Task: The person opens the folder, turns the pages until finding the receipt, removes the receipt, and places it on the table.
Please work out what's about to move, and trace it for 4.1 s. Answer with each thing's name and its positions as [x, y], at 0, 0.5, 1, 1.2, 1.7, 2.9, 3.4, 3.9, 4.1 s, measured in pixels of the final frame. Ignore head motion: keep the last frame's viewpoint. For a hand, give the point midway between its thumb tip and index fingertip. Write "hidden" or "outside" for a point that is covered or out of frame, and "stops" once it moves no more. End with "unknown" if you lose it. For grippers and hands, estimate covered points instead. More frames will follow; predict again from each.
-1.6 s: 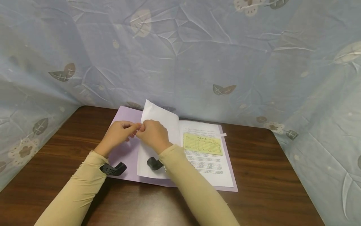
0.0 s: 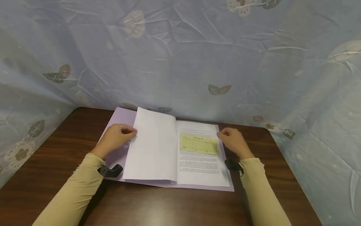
left hand: [136, 133] [135, 139] [133, 136] [132, 137] [134, 140] [142, 145] [143, 149] stops
right hand: [217, 135] [218, 145] [217, 148] [217, 148] [217, 148] [216, 149] [218, 144] [216, 141] [216, 141]

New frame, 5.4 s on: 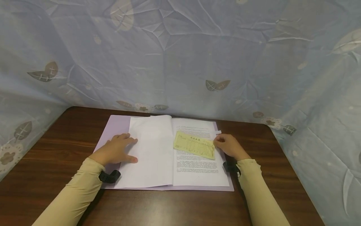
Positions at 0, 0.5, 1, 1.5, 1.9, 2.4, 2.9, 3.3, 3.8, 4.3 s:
yellow receipt: [195, 145] [196, 145] [199, 146] [203, 145] [211, 146] [225, 147] [240, 150] [247, 150] stops
right hand: [213, 143] [215, 142] [217, 139] [220, 136] [229, 135] [242, 136] [255, 140] [261, 142] stops

